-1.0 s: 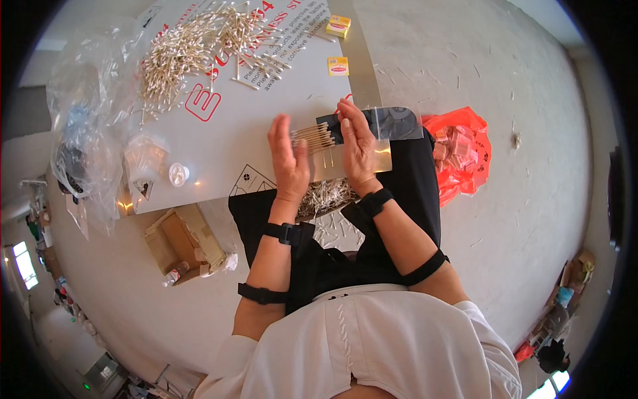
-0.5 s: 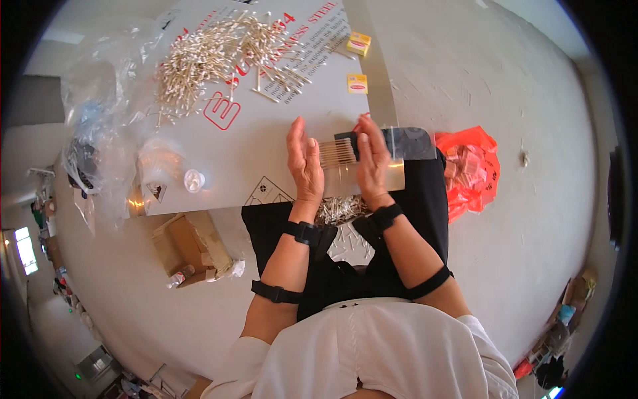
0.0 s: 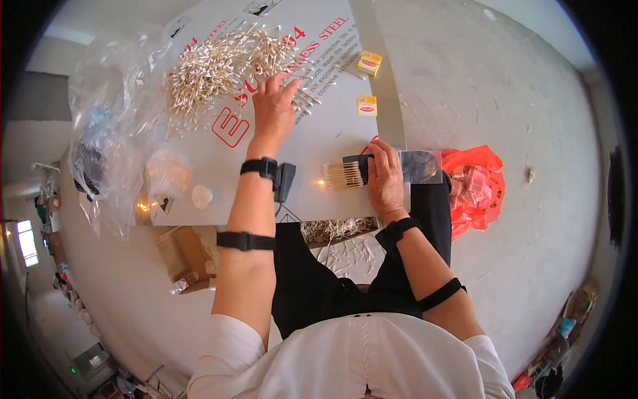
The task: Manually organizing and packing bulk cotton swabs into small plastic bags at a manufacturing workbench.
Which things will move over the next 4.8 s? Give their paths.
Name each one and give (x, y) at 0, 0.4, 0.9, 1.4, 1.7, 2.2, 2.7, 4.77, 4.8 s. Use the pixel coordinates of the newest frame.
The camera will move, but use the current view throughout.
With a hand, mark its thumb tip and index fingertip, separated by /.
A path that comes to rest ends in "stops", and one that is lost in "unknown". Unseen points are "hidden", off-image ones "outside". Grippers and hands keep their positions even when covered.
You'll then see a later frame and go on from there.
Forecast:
small bunch of cotton swabs: (300, 98) (323, 124) (331, 141) (336, 152) (342, 155) hidden hidden hidden hidden
left hand: (290, 105)/(299, 82) (321, 129)/(317, 125) (318, 137)/(316, 133) (320, 143)/(321, 135) (331, 158)/(329, 139) (317, 158)/(301, 135) (312, 147)/(306, 126) (358, 190)/(338, 153) (358, 190)/(338, 153)
right hand: (371, 160)/(371, 145) (367, 160)/(369, 145) (365, 157)/(368, 145) (365, 157)/(367, 146) (366, 159)/(367, 145) (371, 152)/(370, 137) (358, 150)/(357, 134) (365, 187)/(364, 180) (365, 187)/(364, 180)

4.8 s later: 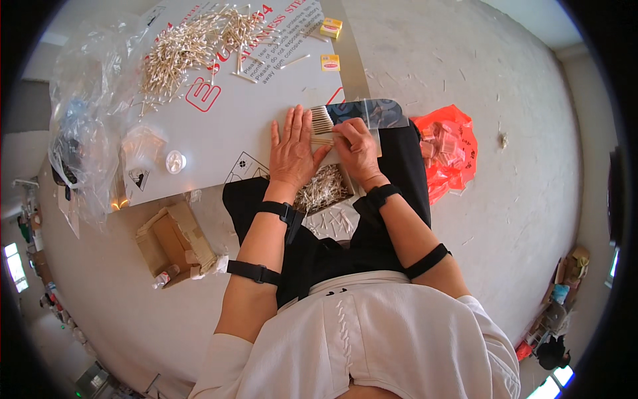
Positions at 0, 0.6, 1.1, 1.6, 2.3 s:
right hand: (336, 140)/(334, 133) (336, 131)/(335, 124) (335, 129)/(334, 123) (332, 123)/(331, 121) (330, 113)/(329, 110)

